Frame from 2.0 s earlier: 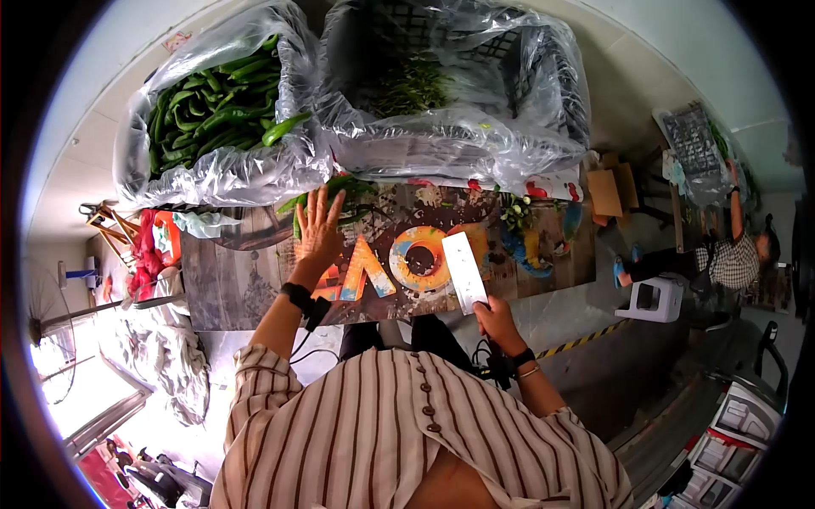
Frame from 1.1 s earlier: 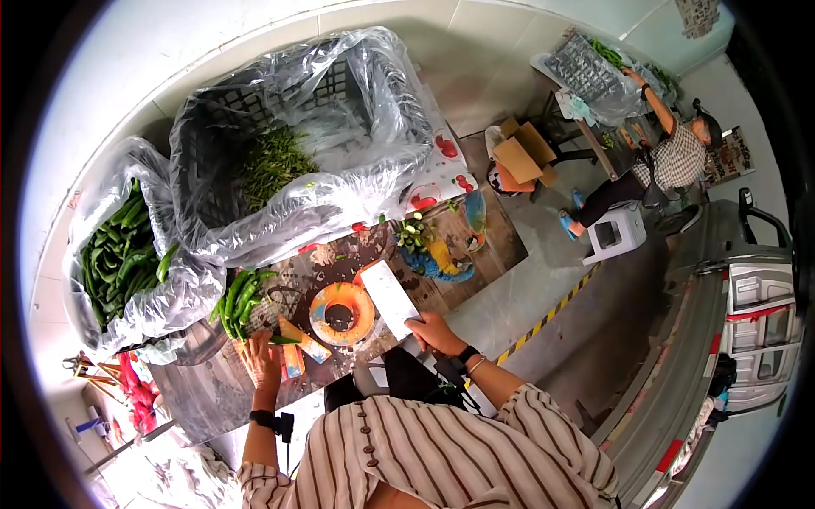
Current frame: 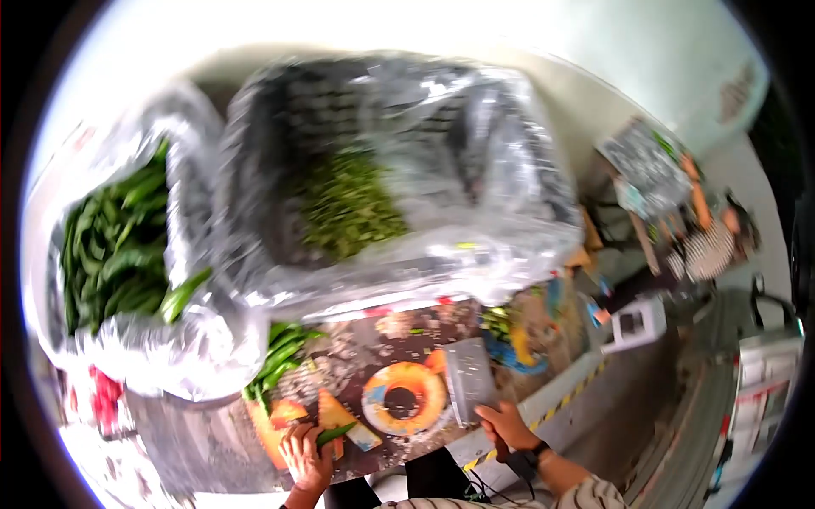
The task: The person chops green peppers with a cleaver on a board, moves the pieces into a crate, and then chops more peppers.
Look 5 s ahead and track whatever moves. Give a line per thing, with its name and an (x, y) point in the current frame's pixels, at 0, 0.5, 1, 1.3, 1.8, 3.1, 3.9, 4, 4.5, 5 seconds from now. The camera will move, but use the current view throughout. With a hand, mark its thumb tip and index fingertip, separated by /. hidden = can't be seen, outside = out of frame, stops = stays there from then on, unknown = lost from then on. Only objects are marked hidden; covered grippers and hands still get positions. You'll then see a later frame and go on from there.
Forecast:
steel cleaver with brown handle: (471, 384) (474, 383) (476, 390) (479, 395) (470, 399) (409, 414) (425, 421) (422, 425) (420, 454) (407, 460)
long green pepper: (326, 436) (328, 439) (330, 444) (361, 450) (374, 444) (368, 445) (350, 451) (356, 441) (357, 441) (369, 437)
left hand: (328, 445)/(317, 430) (328, 448)/(319, 431) (329, 452)/(325, 440) (351, 460)/(352, 453) (373, 447)/(371, 443) (362, 449)/(367, 443) (352, 452)/(343, 442) (362, 447)/(366, 436) (367, 443)/(371, 437) (365, 441)/(370, 433)
right hand: (478, 409)/(487, 423) (480, 408)/(483, 415) (484, 413)/(483, 416) (479, 416)/(480, 414) (480, 422)/(481, 420) (449, 440)/(458, 434) (455, 445)/(463, 442) (450, 450)/(457, 446) (455, 473)/(445, 455) (444, 475)/(425, 461)

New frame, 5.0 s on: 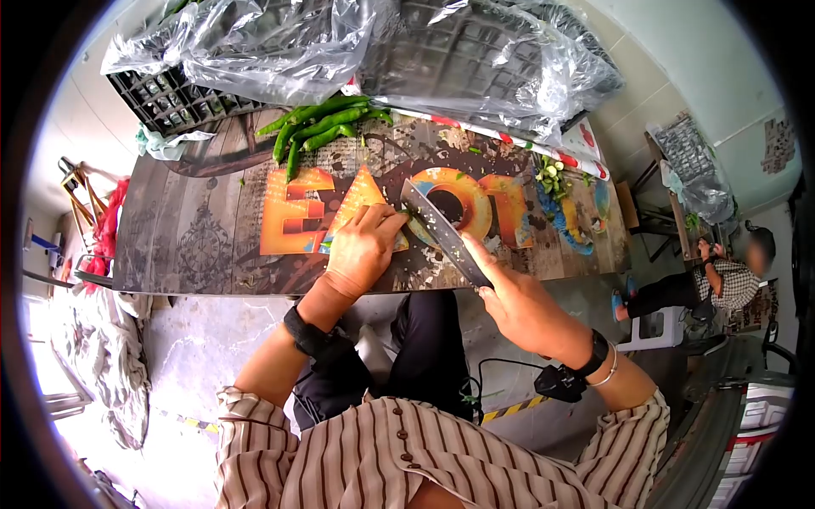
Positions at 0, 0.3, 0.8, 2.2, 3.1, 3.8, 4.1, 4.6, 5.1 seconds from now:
steel cleaver with brown handle: (448, 235) (444, 237) (419, 213) (571, 243) (401, 199) (384, 212) (385, 216) (358, 211) (316, 197)
long green pepper: (400, 224) (399, 222) (403, 224) (386, 218) (370, 234) (364, 233) (361, 232) (359, 235) (353, 234)
left hand: (392, 230)/(404, 216) (393, 229)/(403, 216) (392, 232)/(400, 216) (398, 236)/(399, 201) (374, 252)/(381, 241) (372, 252)/(375, 242) (371, 253)/(376, 242) (372, 256)/(373, 247) (374, 259)/(373, 250)
right hand: (485, 295)/(475, 229) (484, 297)/(473, 228) (454, 263)/(443, 200) (577, 285)/(575, 290) (452, 247)/(462, 241) (434, 257)/(446, 252) (436, 256)/(447, 249) (415, 243)/(425, 234) (375, 228)/(382, 219)

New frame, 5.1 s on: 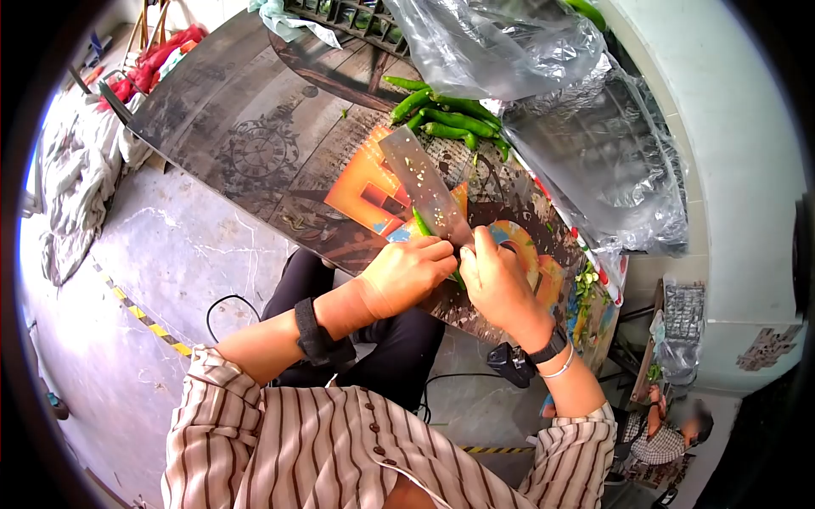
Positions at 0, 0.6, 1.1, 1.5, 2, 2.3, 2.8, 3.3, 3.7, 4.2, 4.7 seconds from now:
steel cleaver with brown handle: (425, 188) (415, 147) (540, 280) (528, 300) (535, 303) (529, 303) (521, 301) (514, 302) (513, 305) (509, 301) (498, 296)
long green pepper: (436, 246) (451, 254) (454, 269) (452, 265) (442, 251) (441, 251) (444, 264) (449, 257) stops
left hand: (436, 278)/(443, 271) (449, 268)/(455, 268) (450, 275)/(473, 266) (453, 273)/(473, 263) (428, 219)/(460, 203) (424, 258)/(455, 262) (439, 268)/(454, 260) (443, 260)/(458, 254) (439, 265)/(455, 262) (438, 259)/(459, 255) (432, 274)/(458, 266)
right hand: (463, 255)/(475, 252) (447, 196)/(452, 190) (542, 332)/(542, 310) (532, 353)/(548, 311) (533, 354)/(549, 315) (529, 357)/(541, 319) (523, 355)/(536, 319) (517, 357)/(530, 319) (518, 358)/(531, 318) (520, 357)/(529, 315) (522, 351)/(532, 306)

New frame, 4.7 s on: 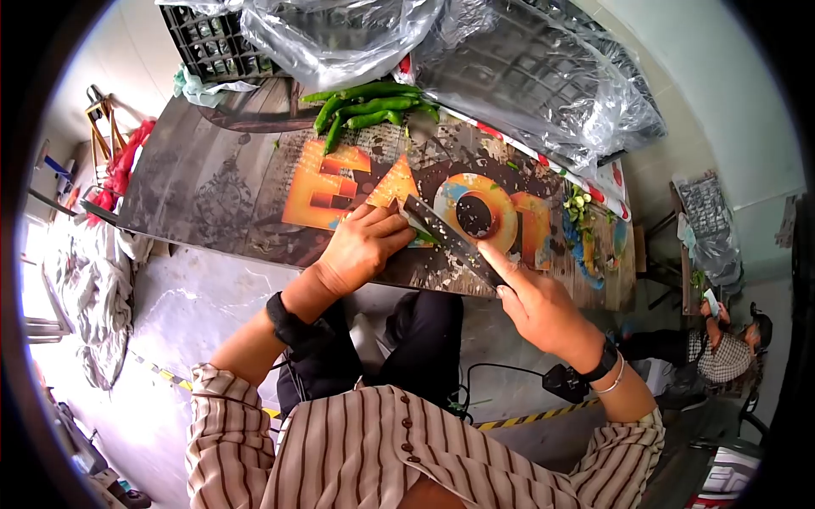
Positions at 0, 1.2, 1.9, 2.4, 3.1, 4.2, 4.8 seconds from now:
steel cleaver with brown handle: (453, 244) (423, 222) (433, 231) (420, 207) (388, 193) (361, 198) (366, 197)
long green pepper: (405, 230) (404, 233) (402, 234) (403, 233) (398, 233) (375, 237) (376, 232)
left hand: (392, 248)/(412, 231) (388, 252)/(411, 236) (390, 248)/(409, 235) (386, 251)/(408, 237) (386, 252)/(405, 240) (362, 266)/(381, 245) (364, 241)/(376, 227)
right hand: (505, 292)/(490, 241) (481, 276)/(458, 222) (491, 281)/(465, 229) (479, 258)/(459, 200) (450, 244)/(427, 188) (424, 239)/(394, 187) (421, 237)/(398, 181)

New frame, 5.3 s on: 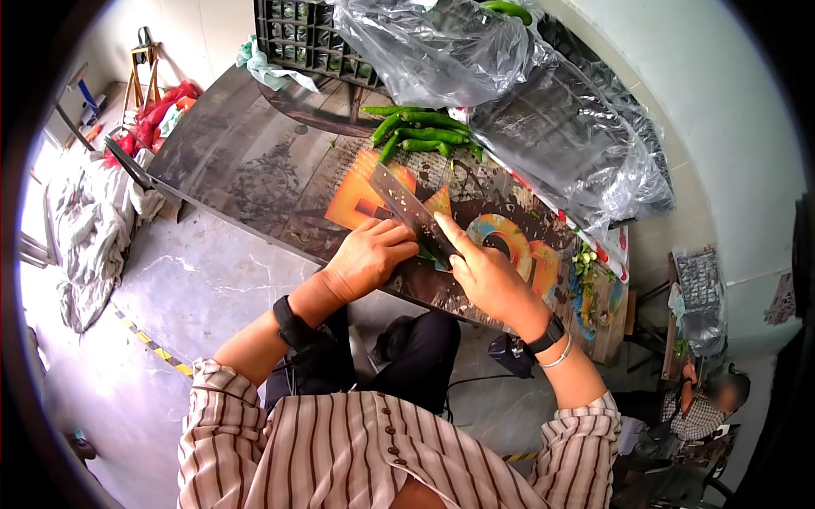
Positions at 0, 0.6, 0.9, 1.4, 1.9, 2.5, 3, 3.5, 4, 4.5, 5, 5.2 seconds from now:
steel cleaver with brown handle: (413, 215) (416, 225) (417, 223) (403, 209) (398, 209) (410, 225) (401, 192) (390, 208) (409, 213) (406, 225) (392, 189) (453, 175)
long green pepper: (415, 248) (411, 248) (412, 247) (413, 249) (412, 250) (410, 250) (410, 251) hidden hidden hidden (436, 222) (443, 233)
right hand: (456, 265)/(445, 211) (463, 274)/(445, 221) (462, 273)/(445, 220) (450, 258)/(437, 203) (442, 258)/(430, 205) (460, 277)/(444, 223) (445, 243)/(435, 186) (437, 261)/(422, 207) (454, 260)/(444, 204) (455, 275)/(439, 220) (424, 233)/(423, 180) (478, 227)/(483, 177)

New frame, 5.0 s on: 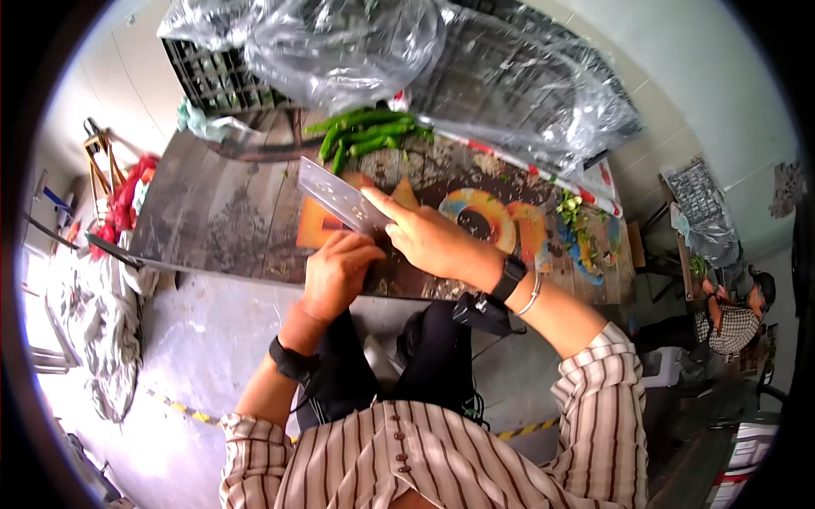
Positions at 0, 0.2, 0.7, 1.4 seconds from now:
steel cleaver with brown handle: (344, 200) (398, 167) (431, 208) (390, 244)
right hand: (389, 231)/(370, 181) (439, 209)/(428, 159) (470, 249)/(462, 203) (443, 284)/(456, 272)

